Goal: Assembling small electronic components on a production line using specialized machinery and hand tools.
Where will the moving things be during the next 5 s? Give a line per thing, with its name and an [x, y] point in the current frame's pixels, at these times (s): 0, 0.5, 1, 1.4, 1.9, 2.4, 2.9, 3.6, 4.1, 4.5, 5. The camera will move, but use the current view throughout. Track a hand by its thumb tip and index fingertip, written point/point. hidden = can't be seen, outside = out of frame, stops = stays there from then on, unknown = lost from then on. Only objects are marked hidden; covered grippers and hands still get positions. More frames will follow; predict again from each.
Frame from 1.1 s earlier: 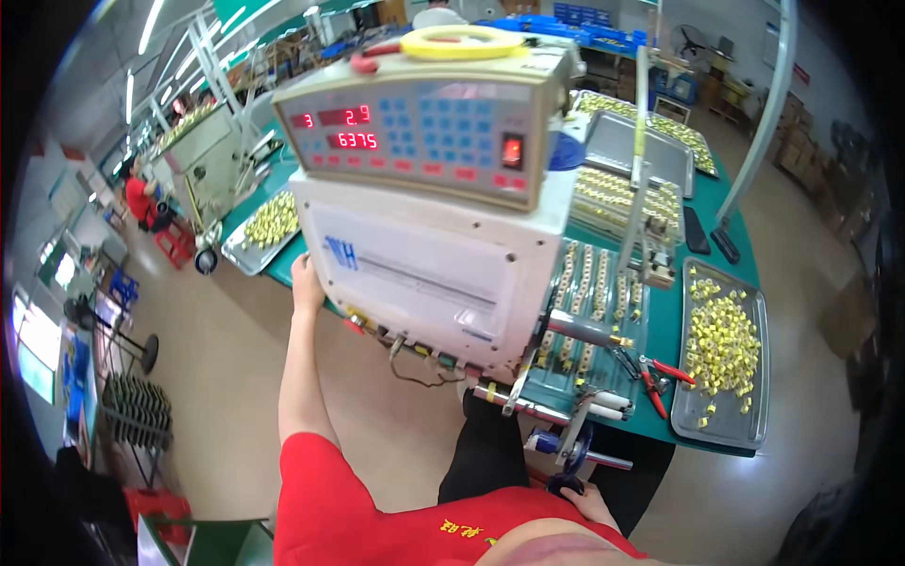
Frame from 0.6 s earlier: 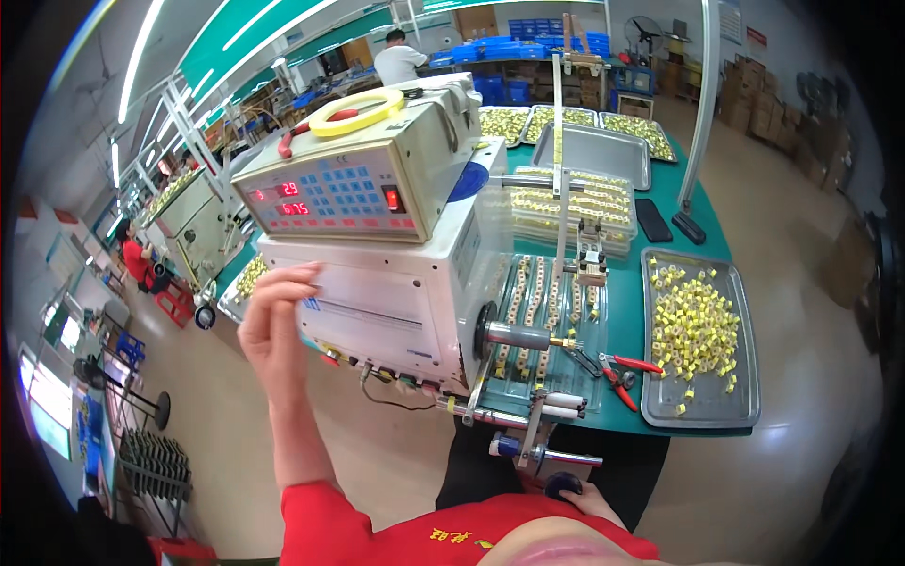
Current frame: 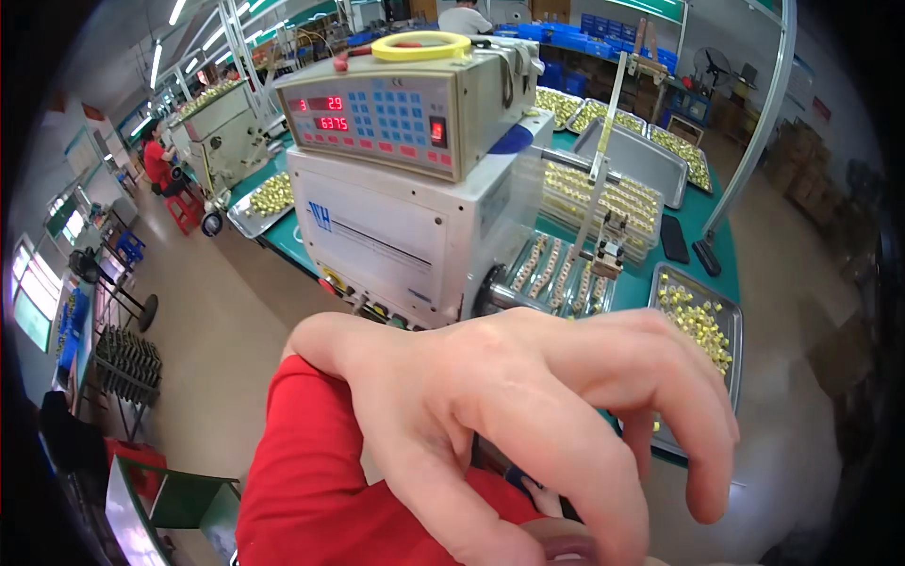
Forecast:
blue plastic disc: [523, 474] [525, 477] hidden hidden hidden hidden hidden [653, 434] [620, 446] [615, 443] [701, 416]
left hand: outside/[612, 524] [561, 530]/[584, 524] outside [316, 563]/outside [281, 456]/[300, 485] [332, 447]/[361, 455] [533, 468]/[570, 430] [495, 322]/[507, 219] [478, 294]/[484, 154] [512, 313]/[535, 165] [558, 316]/[581, 285]

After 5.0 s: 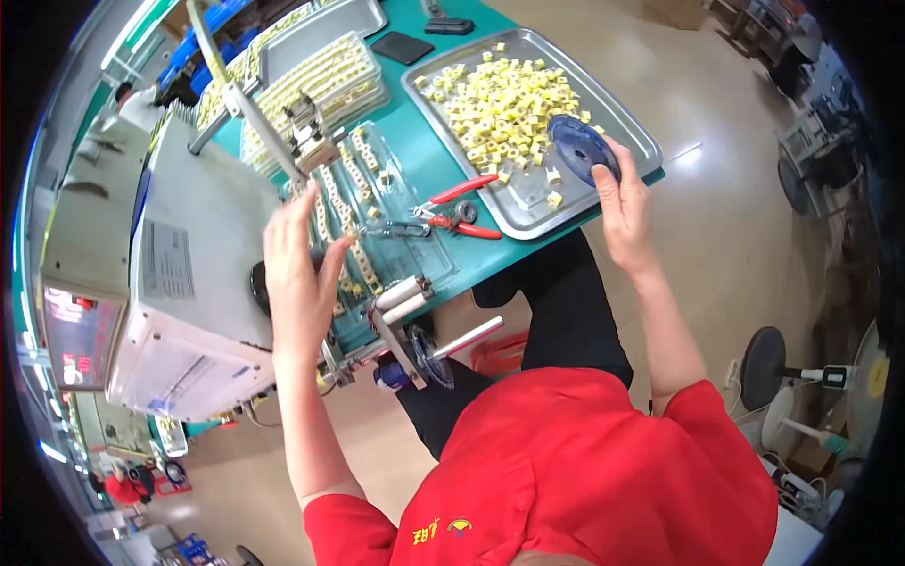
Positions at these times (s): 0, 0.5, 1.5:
blue plastic disc: [583, 150] [616, 154] [571, 177]
left hand: [337, 242]/[313, 200] [335, 230]/[332, 241] [350, 234]/[339, 241]
right hand: [593, 168]/[590, 144] [612, 172]/[611, 146] [585, 191]/[572, 175]

